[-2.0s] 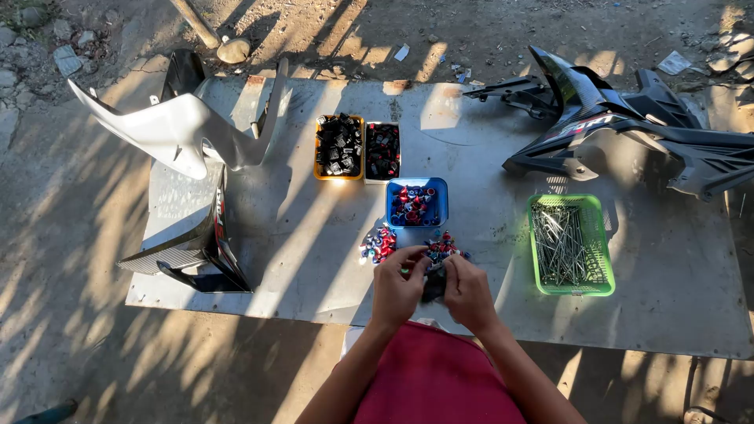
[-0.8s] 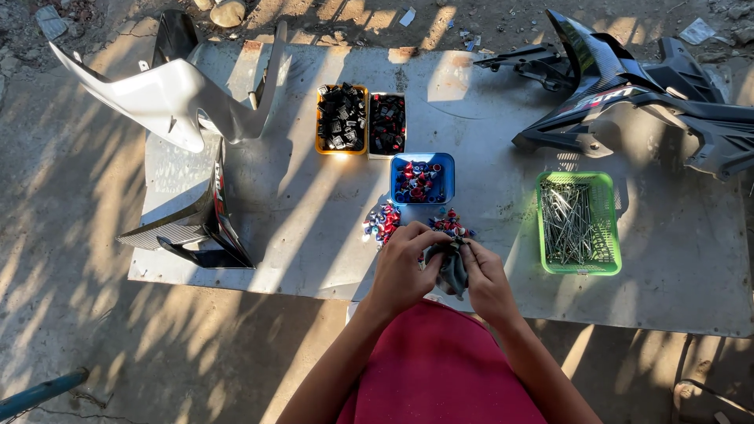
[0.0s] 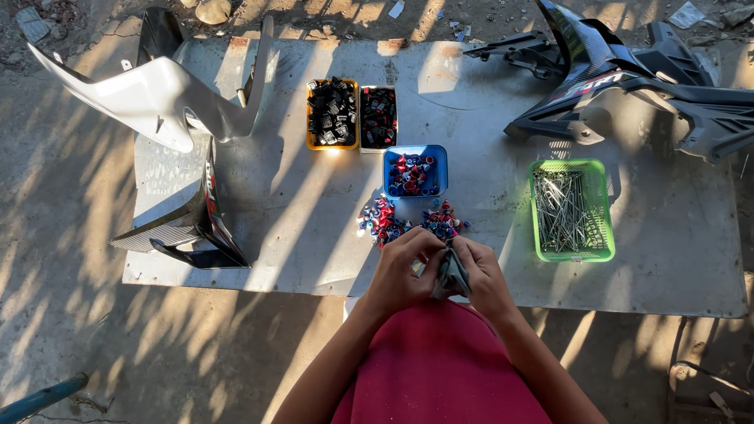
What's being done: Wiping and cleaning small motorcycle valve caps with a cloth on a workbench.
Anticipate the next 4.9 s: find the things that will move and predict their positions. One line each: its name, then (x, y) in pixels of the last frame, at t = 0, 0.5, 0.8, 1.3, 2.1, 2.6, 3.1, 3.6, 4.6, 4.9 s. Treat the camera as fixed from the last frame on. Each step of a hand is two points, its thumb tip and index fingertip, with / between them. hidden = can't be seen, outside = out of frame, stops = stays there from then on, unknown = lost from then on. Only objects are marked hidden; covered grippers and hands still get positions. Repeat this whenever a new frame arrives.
grey-green cloth: (450, 274) (454, 269) (447, 270) (458, 267) (450, 269) (470, 259) (438, 233) (455, 236) (442, 263) (434, 274)
left hand: (443, 251)/(449, 249) (440, 245)/(436, 270) (433, 244)/(441, 263) (445, 249)/(451, 238) (440, 250)/(446, 248) (437, 236)/(439, 237) (408, 220)/(417, 221) (436, 236)/(457, 228) (438, 251)/(449, 260) (434, 260)/(446, 281)
right hand: (463, 235)/(452, 273) (453, 243)/(451, 278) (458, 252)/(438, 257) (461, 250)/(444, 243) (454, 259)/(447, 250) (473, 241)/(468, 229) (502, 224)/(495, 212) (463, 234)/(465, 226) (447, 244)/(463, 272) (437, 266)/(454, 276)

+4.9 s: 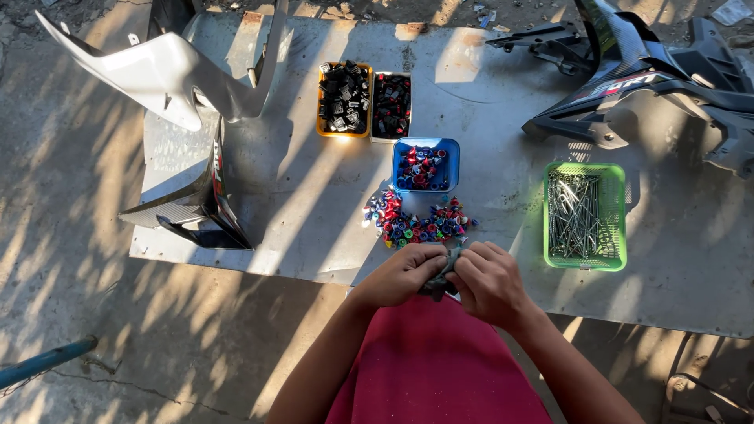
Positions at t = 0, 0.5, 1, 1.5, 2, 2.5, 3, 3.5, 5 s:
grey-green cloth: (442, 276) (442, 234) (446, 242) (425, 238) (415, 226) (433, 254) (446, 262) (449, 238) (449, 266)
small silver valve cap: hidden hidden hidden hidden hidden hidden hidden (416, 213) (433, 249)
left hand: (443, 261)/(454, 285) (429, 235)/(426, 241) (450, 255)/(450, 249) (420, 247)/(426, 246) (399, 221)/(403, 224) (411, 230)/(413, 231) (409, 220)/(405, 211) (424, 216)/(422, 210) (427, 236)/(426, 236)
right hand: (445, 269)/(463, 278) (493, 235)/(484, 265) (462, 264)/(469, 267) (427, 258)/(434, 257) (435, 182)/(440, 196) (437, 254)/(440, 257) (462, 264)/(461, 270) (455, 226)/(451, 217) (457, 246)/(452, 240)

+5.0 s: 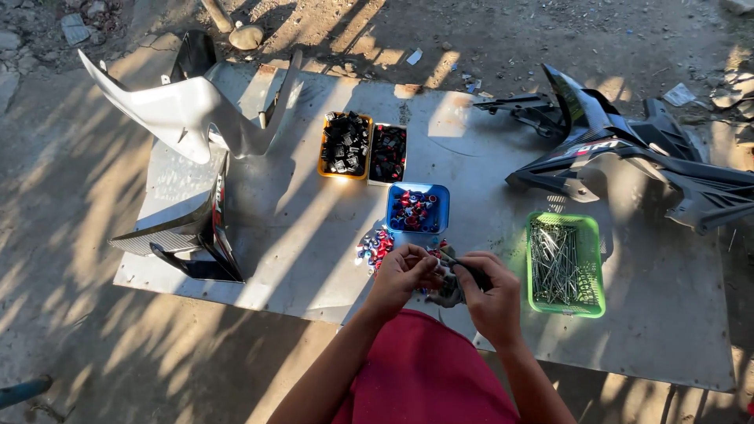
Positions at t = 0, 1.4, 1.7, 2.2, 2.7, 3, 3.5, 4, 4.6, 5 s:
grey-green cloth: (454, 281) (438, 286) (443, 291) (449, 292) (448, 296) (445, 298) (442, 303) (434, 304) (436, 303) (442, 304)
left hand: (434, 257)/(431, 259) (428, 261)/(432, 259) (434, 261)/(446, 257) (444, 267)/(455, 254) (439, 277)/(445, 264) (432, 266)/(448, 265) (438, 272)/(448, 268) (409, 256)/(428, 295) (430, 263)/(426, 301) (407, 241)/(408, 258)
right hand: (461, 265)/(456, 260) (441, 272)/(439, 273) (444, 274)/(444, 275) (452, 277)/(450, 280) (457, 277)/(452, 277) (450, 282)/(447, 281) (454, 274)/(452, 272) (431, 291)/(428, 288) (437, 285)/(435, 293) (456, 281)/(455, 269)

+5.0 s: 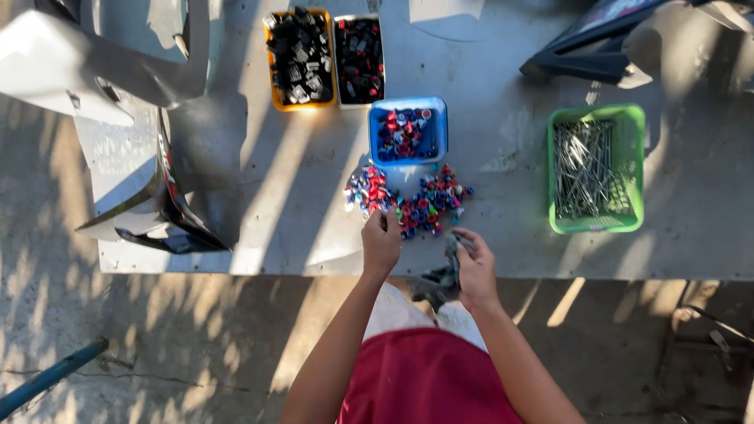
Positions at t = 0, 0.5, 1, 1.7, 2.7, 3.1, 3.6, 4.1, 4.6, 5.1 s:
grey-green cloth: (444, 276) (437, 237) (437, 236) (455, 283) (439, 322) (423, 321) (427, 307) (439, 322) (447, 313) (453, 325)
small blue valve cap: hidden hidden hidden (440, 308) (434, 289) hidden hidden hidden hidden (424, 274)
left hand: (391, 209)/(396, 227) (403, 156)/(402, 162) (425, 192)/(427, 188) (435, 311)/(450, 304) (434, 316)/(439, 295) (422, 301)/(421, 295) (420, 284)/(414, 285) (432, 322)/(439, 312) (441, 324)/(428, 318) (423, 283)/(424, 272)
right hand: (458, 245)/(456, 230) (437, 209)/(437, 190) (444, 198)/(443, 194) (448, 330)/(448, 327) (442, 290)/(447, 280) (421, 322)/(419, 303) (429, 304)/(428, 284) (436, 327)/(429, 329) (441, 314)/(433, 304) (447, 323)/(437, 320)

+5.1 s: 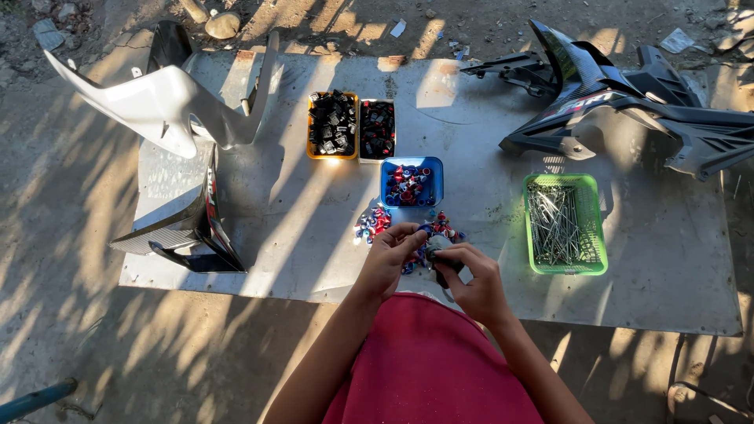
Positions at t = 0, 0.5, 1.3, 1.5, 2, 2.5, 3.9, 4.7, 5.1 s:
grey-green cloth: (443, 258) (430, 260) (434, 268) (432, 256) (417, 253) (425, 259) (418, 280) (424, 319) (426, 287)
small blue valve cap: (424, 231) (442, 244) (410, 223) (405, 219) (395, 212) hidden hidden hidden hidden
small silver valve cap: hidden hidden hidden hidden hidden hidden (419, 297) (420, 279) hidden
left hand: (423, 235)/(424, 231) (451, 247)/(443, 250) (438, 263)/(440, 258) (424, 239)/(430, 238) (397, 212)/(396, 215) (416, 222)/(420, 215) (410, 299)/(415, 298) (424, 285)/(423, 273) (431, 286)/(432, 269)
right hand: (439, 260)/(432, 252) (446, 256)/(439, 248) (445, 243)/(432, 240) (436, 246)/(431, 240) (425, 239)/(421, 235) (440, 241)/(445, 239) (433, 315)/(426, 306) (444, 284)/(438, 281) (431, 281)/(419, 281)

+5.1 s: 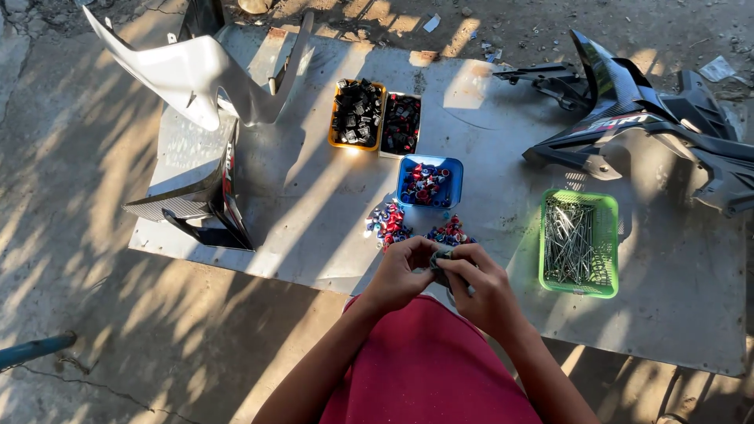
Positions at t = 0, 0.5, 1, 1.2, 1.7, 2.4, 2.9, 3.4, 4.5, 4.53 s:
grey-green cloth: (442, 270) (463, 281) (463, 270) (463, 268) (449, 278) (454, 277) (456, 266) (444, 273) (426, 267) (424, 267)
small silver valve cap: hidden hidden hidden hidden (458, 243) (448, 243) (441, 243) (427, 227) hidden hidden
left hand: (446, 270)/(449, 254) (464, 272)/(460, 237) (455, 252)/(455, 239) (453, 254)/(454, 242) (464, 252)/(459, 236) (450, 255)/(466, 242) (435, 240)/(451, 248) (421, 226)/(439, 227) (407, 213)/(404, 222) (407, 209)/(404, 217)
right hand: (448, 265)/(436, 263) (471, 262)/(461, 257) (469, 255)/(464, 246) (474, 253)/(468, 244) (470, 254)/(463, 250) (459, 263)/(457, 260) (462, 254)/(459, 247) (459, 261)/(455, 252) (448, 254)/(444, 257) (446, 251)/(444, 252)

